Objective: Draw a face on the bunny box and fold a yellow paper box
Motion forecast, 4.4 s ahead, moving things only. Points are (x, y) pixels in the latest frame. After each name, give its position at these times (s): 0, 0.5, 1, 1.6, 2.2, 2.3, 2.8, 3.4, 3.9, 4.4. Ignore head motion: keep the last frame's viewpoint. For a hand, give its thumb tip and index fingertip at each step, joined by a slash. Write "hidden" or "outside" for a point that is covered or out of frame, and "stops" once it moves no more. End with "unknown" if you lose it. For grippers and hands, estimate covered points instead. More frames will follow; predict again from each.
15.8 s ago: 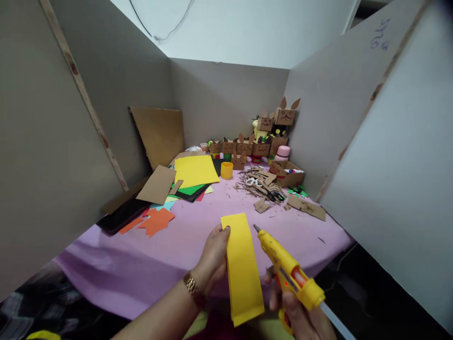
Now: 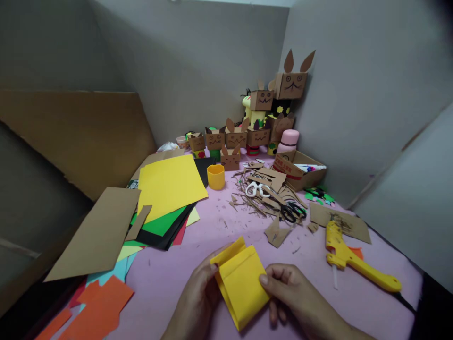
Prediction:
folded yellow paper strip: (241, 283) (246, 289) (251, 300) (254, 306) (256, 308) stops
left hand: (221, 261)/(234, 242) (227, 265)/(239, 250) (231, 289)/(247, 265) (233, 304)/(247, 277) (235, 304)/(252, 283) (235, 305)/(251, 283) (235, 305)/(249, 283) (235, 306)/(250, 284) stops
right hand: (259, 275)/(261, 293) (255, 278)/(256, 291) (255, 282)/(258, 293) (257, 285)/(258, 294) (258, 286)/(256, 295) (258, 286)/(256, 295) (260, 288)/(255, 295) stops

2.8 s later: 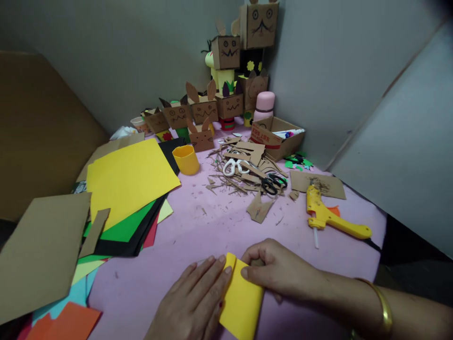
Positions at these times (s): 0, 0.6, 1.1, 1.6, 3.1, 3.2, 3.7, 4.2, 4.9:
folded yellow paper strip: (241, 297) (242, 299) (242, 299) (242, 299) (245, 299) (245, 300) (241, 307) (233, 279) (233, 294)
left hand: (218, 301)/(232, 272) (219, 301)/(233, 273) (220, 302)/(234, 274) (221, 303)/(233, 274) (221, 303)/(236, 277) (221, 303)/(236, 278) outside/(230, 275) (204, 295)/(210, 295) (214, 289)/(212, 324)
right hand: (244, 274)/(239, 281) (246, 275)/(241, 282) (246, 274)/(242, 281) (246, 274)/(241, 281) (238, 261)/(252, 284) (237, 260)/(254, 283) (240, 265)/(252, 286) (242, 249)/(249, 273) (247, 266)/(248, 257)

